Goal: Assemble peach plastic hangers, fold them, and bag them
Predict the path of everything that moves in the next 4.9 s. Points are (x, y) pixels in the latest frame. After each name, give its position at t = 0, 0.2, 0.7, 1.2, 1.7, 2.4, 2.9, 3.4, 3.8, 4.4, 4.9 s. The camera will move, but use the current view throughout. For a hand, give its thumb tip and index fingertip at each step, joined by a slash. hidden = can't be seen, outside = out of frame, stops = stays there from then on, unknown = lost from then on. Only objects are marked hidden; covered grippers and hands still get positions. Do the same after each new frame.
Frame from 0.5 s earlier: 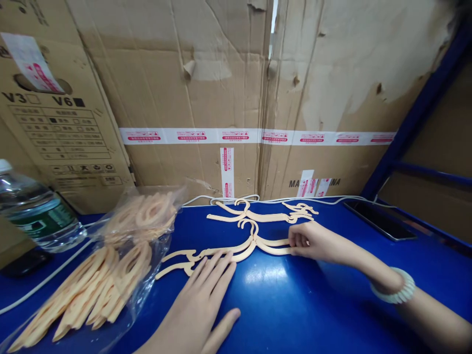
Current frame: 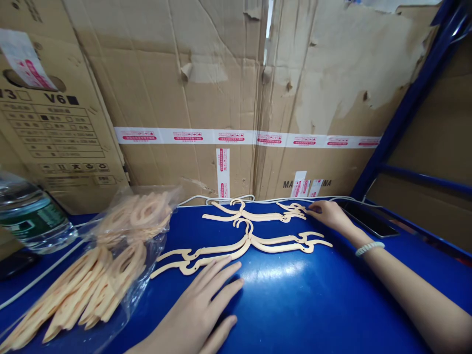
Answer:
peach plastic folding hanger: (242, 213) (242, 213) (242, 213) (242, 213) (243, 210) (256, 217) (253, 227) (256, 200) (254, 236) (251, 244) (252, 239)
small peach hanger end piece: (295, 208) (296, 207) (260, 205) (191, 260) (177, 247) (172, 231) (165, 237) (159, 229) hidden hidden hidden
left hand: (225, 312)/(245, 285) (224, 313)/(246, 286) (232, 291)/(240, 268) (219, 260)/(218, 273) (208, 246)/(204, 255) (192, 239)/(190, 242) (195, 245)/(184, 252) (203, 253)/(202, 251) (241, 325)/(241, 296) (230, 315)/(234, 275) (227, 310)/(237, 271)
right hand: (309, 210)/(308, 211) (306, 211)/(307, 215) (280, 215)/(282, 224) (270, 224)/(265, 225) (274, 221)/(276, 223) (288, 222)/(289, 223) (288, 226)/(289, 228) (290, 227)/(293, 229) (298, 249)/(301, 250) (300, 249)/(296, 253) (297, 243)/(294, 242)

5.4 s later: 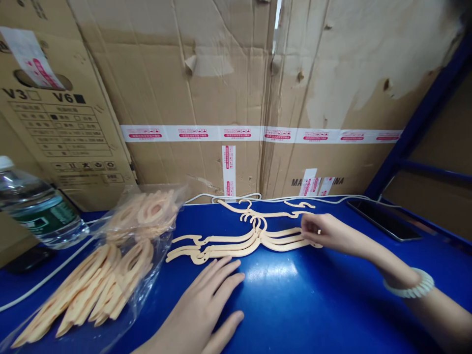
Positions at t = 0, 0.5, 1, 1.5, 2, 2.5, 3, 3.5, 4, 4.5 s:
peach plastic folding hanger: (249, 211) (249, 211) (249, 211) (249, 211) (249, 211) (248, 211) (254, 205) (273, 218) (278, 237) (270, 246)
small peach hanger end piece: (299, 205) (299, 205) (299, 205) (304, 207) (271, 231) (200, 258) (181, 249) (171, 241) (185, 241) (173, 243)
left hand: (234, 310)/(246, 277) (232, 310)/(246, 286) (230, 310)/(246, 288) (230, 311)/(248, 292) (241, 290)/(245, 277) (224, 260)/(224, 272) (213, 256)/(204, 253) (196, 239)/(194, 246) (208, 245)/(206, 253) (204, 248)/(192, 256)
right hand: (303, 234)/(307, 236) (314, 208)/(319, 215) (319, 209)/(307, 203) (318, 209)/(311, 207) (281, 228)/(282, 229) (271, 222)/(266, 221) (279, 207)/(279, 210) (297, 237)/(289, 232) (303, 239)/(297, 237) (296, 250)/(285, 248)

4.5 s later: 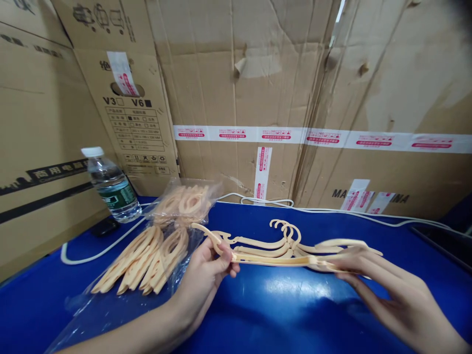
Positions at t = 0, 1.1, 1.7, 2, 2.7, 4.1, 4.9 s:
peach plastic folding hanger: (289, 246) (289, 246) (285, 229) (285, 237) stops
peach plastic folding hanger: (292, 251) (292, 251) (286, 233) (286, 242) stops
peach plastic folding hanger: (310, 262) (292, 258) (283, 234) (282, 237) (280, 233) (284, 236) (308, 211)
peach plastic folding hanger: (286, 240) (286, 240) (282, 223) (283, 229) stops
left hand: (241, 248)/(227, 253) (270, 347)/(275, 284) (269, 301)/(271, 259) (263, 297)/(267, 257) (248, 295)/(257, 266) (250, 288)/(261, 276) (238, 260)/(228, 231)
right hand: (345, 274)/(332, 269) (329, 275)/(323, 278) (295, 243)/(293, 223) (295, 242)/(295, 220) (340, 247)/(327, 242) (337, 253)/(325, 250) (360, 257)/(350, 242)

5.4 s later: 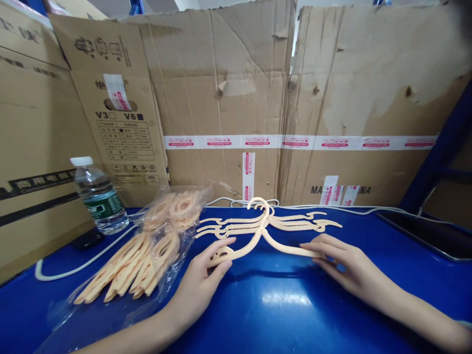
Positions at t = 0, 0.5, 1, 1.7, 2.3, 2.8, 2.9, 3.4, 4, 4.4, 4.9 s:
peach plastic folding hanger: (262, 230) (264, 233) (271, 249) (268, 280) (272, 275) (269, 283) (267, 278) stops
left hand: (233, 259)/(237, 242) (234, 256)/(236, 245) (235, 247)/(227, 226) (252, 272)/(248, 272) (258, 302)/(264, 260) (246, 304)/(264, 264) (246, 305)/(265, 268) (247, 309)/(266, 280) (242, 298)/(258, 272) (241, 299)/(258, 271) (240, 291)/(253, 269)
right hand: (316, 256)/(302, 251) (335, 250)/(310, 239) (319, 237)/(313, 227) (299, 303)/(275, 269) (301, 311)/(276, 271) (290, 306)/(271, 263) (291, 301)/(274, 258) (295, 301)/(276, 285) (312, 247)/(306, 248) (317, 239)/(305, 228) (315, 239)/(305, 236)

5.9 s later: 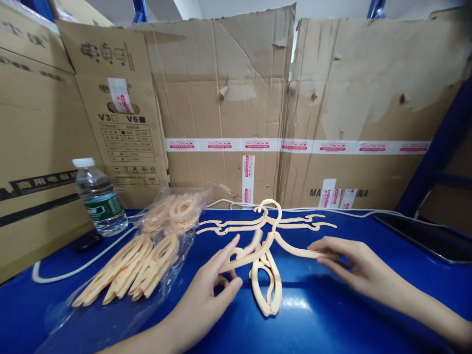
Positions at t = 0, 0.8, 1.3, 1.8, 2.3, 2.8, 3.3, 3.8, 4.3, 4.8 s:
peach plastic folding hanger: (273, 234) (267, 228) (279, 293) (275, 302) (279, 275) (303, 269) (290, 271) stops
left hand: (241, 273)/(235, 235) (235, 254)/(236, 242) (242, 262)/(241, 245) (250, 275)/(244, 261) (263, 301)/(272, 271) (254, 323)/(267, 269) (261, 353)/(277, 304) (246, 289)/(259, 279) (244, 281)/(254, 277) (238, 271)/(244, 270)
right hand: (318, 256)/(311, 255) (327, 246)/(314, 230) (317, 246)/(309, 234) (299, 305)/(279, 294) (303, 294)/(283, 275) (304, 272)/(289, 253) (296, 296)/(282, 261) (312, 244)/(303, 239) (311, 242)/(301, 228) (315, 237)/(313, 242)

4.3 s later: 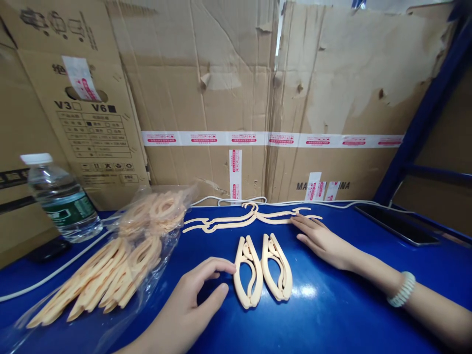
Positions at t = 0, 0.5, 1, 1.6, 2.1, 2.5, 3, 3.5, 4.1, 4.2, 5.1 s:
peach plastic folding hanger: (255, 215) (261, 218) (283, 193) (273, 208) (252, 232) (254, 231) (255, 228) (267, 307) (261, 288) (263, 288) (306, 262)
left hand: (230, 281)/(240, 276) (223, 272)/(230, 270) (216, 255)/(214, 237) (211, 250)/(199, 226) (220, 261)/(224, 243) (222, 258)/(223, 242) (224, 260)/(225, 251) (234, 266)/(234, 260) (243, 284)/(241, 273) (248, 294)/(252, 270) (242, 324)/(254, 282)
right hand: (297, 235)/(288, 222) (301, 230)/(300, 235) (322, 224)/(322, 223) (320, 233)/(315, 233) (306, 254)/(296, 251) (329, 243)/(300, 238) (308, 238)/(302, 219) (299, 248)/(297, 236) (290, 299)/(266, 270) (292, 302)/(267, 270) (314, 263)/(294, 247)

